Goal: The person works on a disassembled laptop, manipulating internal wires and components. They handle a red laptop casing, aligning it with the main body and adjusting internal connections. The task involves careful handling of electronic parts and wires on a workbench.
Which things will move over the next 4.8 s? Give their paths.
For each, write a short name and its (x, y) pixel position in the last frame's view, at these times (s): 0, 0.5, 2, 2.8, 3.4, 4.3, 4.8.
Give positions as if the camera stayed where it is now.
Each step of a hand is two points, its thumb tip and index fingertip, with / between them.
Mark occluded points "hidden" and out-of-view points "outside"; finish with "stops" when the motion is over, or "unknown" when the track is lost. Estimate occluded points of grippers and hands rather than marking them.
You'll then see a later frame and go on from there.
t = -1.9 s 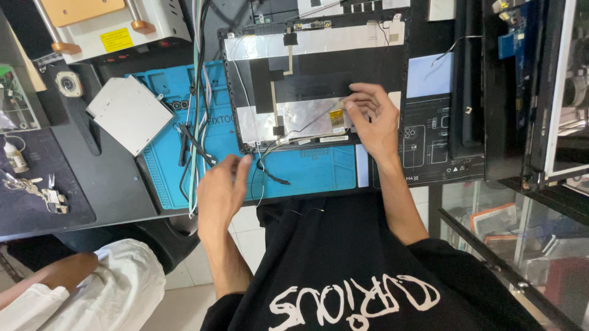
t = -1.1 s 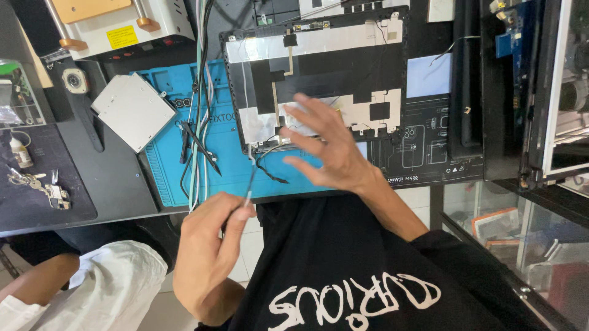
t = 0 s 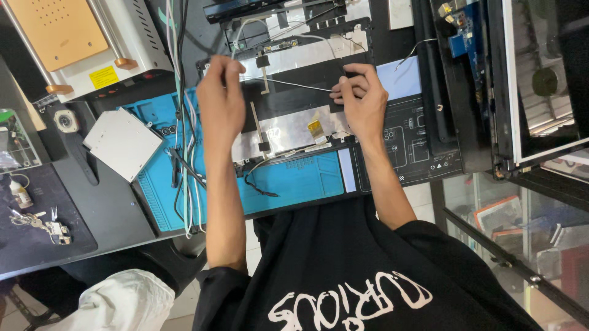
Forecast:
white antenna wire: (285, 84) (318, 86) (318, 86) (356, 62) (413, 130) (394, 118) (368, 73)
left hand: (231, 63)/(238, 72) (270, 100)/(261, 70) (244, 95)/(241, 96) (349, 88)/(346, 84) (462, 185)/(464, 171) (422, 161)/(417, 151) (345, 117)/(341, 112)
right hand: (342, 82)/(344, 73) (337, 98)/(351, 74) (364, 100)/(368, 82) (359, 98)/(365, 84) (356, 90)/(359, 78) (355, 91)/(355, 91) (346, 94)/(347, 91)

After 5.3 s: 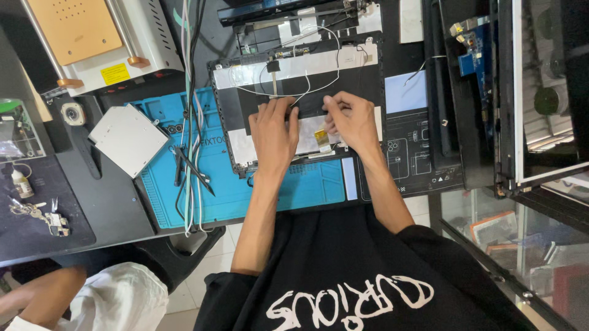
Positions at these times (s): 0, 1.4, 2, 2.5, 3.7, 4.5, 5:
black laptop lid with foil lining: (298, 102) (298, 110) stops
white antenna wire: (337, 64) (354, 113) (354, 113) (368, 133) (367, 103) (384, 102) (393, 104)
left hand: (295, 109)/(293, 101) (226, 144)/(216, 132) (221, 145)/(222, 134) (224, 145)/(227, 136) stops
right hand: (326, 99)/(326, 106) (379, 121)/(389, 99) (380, 120)/(387, 100) (375, 135)/(379, 127) (369, 107)/(374, 79) (359, 131)/(358, 126) (361, 129)/(358, 124)

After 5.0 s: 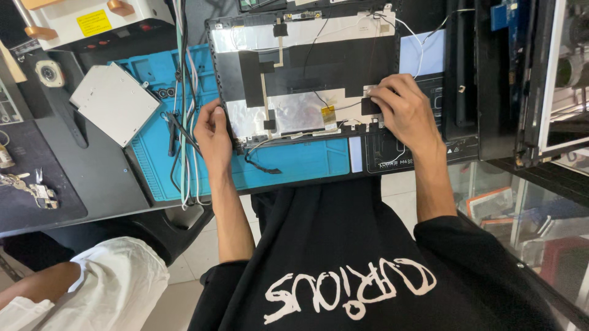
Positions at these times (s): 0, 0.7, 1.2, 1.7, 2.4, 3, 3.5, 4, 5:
black laptop lid with foil lining: (304, 75) (303, 78) (304, 79) (303, 80) (304, 77) (305, 72) (309, 58) (319, 13) (353, 65)
white antenna wire: (418, 69) (403, 93) (404, 97) (410, 80) (389, 79) outside stops
left hand: (219, 109)/(224, 101) (222, 111)/(226, 103) (223, 110)/(227, 104) (221, 110)/(227, 103) (223, 110)/(228, 103) (229, 107)/(227, 103) (221, 92)/(222, 88) (217, 50)/(219, 49) (231, 31)/(232, 28)
right hand: (375, 98)/(372, 92) (409, 96)/(403, 88) (407, 117)/(400, 113) (369, 99)/(372, 97) (329, 84)/(324, 67) (395, 85)/(407, 62) (408, 77)/(413, 59) (410, 74)/(414, 55) (422, 133)/(421, 111)

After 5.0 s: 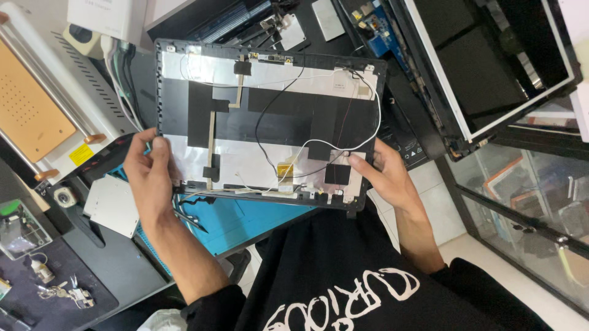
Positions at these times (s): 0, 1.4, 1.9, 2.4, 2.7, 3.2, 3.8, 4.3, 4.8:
black laptop lid with foil lining: (267, 127) (465, 43) (462, 39) (464, 41) (461, 45) (430, 38) (422, 44) (421, 49) (419, 41)
left hand: (162, 139)/(165, 135) outside unknown
right hand: (351, 160)/(346, 140) (503, 112)/(507, 130) (504, 105)/(506, 93) (500, 109)/(487, 101) (496, 110)/(498, 97) (477, 107)/(491, 90) (478, 114)/(497, 99) (464, 130)/(487, 109) (480, 112)/(482, 89)

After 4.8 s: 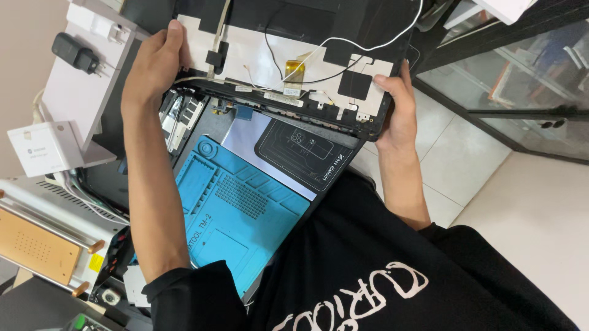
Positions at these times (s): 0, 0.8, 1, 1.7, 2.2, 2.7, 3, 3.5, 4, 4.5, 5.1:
black laptop lid with foil lining: (294, 41) (292, 51) (283, 65) (225, 124) (234, 145) (211, 174) (202, 215) (193, 194) (180, 160) (172, 162) (175, 160)
left hand: (174, 20)/(186, 59) (158, 34)/(181, 64) (159, 58)/(183, 79) (143, 159)/(166, 163) (145, 188)/(165, 186) (124, 241)/(147, 241) (145, 285)/(164, 275) (162, 259)/(175, 249) (146, 232)/(162, 224) (144, 234)/(156, 225) (147, 230)/(164, 232)
right hand: (383, 79)/(381, 50) (380, 97)/(394, 49) (370, 115)/(385, 61) (317, 169)/(321, 107) (334, 178)/(332, 114) (331, 193)/(311, 136) (295, 203)/(275, 145) (255, 163)/(227, 124) (232, 127)/(214, 94) (216, 118)/(211, 95) (216, 121)/(210, 87)

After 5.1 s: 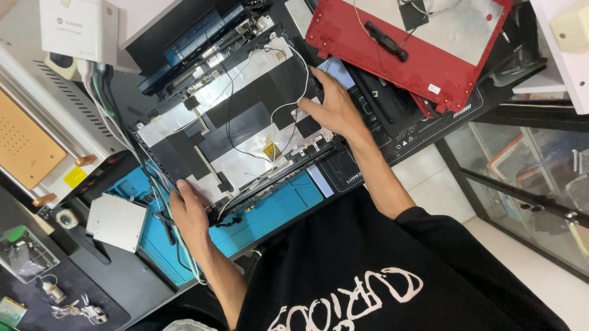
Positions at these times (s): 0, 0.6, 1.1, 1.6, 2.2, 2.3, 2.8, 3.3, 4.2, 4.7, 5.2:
red laptop casing: (410, 39) (410, 39) (410, 39) (410, 39) (431, 43) (438, 44) (436, 51) (448, 46) (446, 55) (447, 59) (368, 90)
left hand: (180, 183)/(190, 190) (177, 175)/(184, 177) (181, 178)/(186, 185) (274, 106)/(256, 89) outside outside outside outside outside unknown
right hand: (302, 103)/(308, 67) (304, 100)/(312, 64) (297, 104)/(310, 61) (441, 116)/(479, 97) (465, 113)/(503, 91) (462, 116)/(503, 94) (456, 123)/(502, 104) (467, 110)/(497, 87) (473, 113)/(486, 89) (490, 116)/(501, 87) (453, 129)/(454, 85)

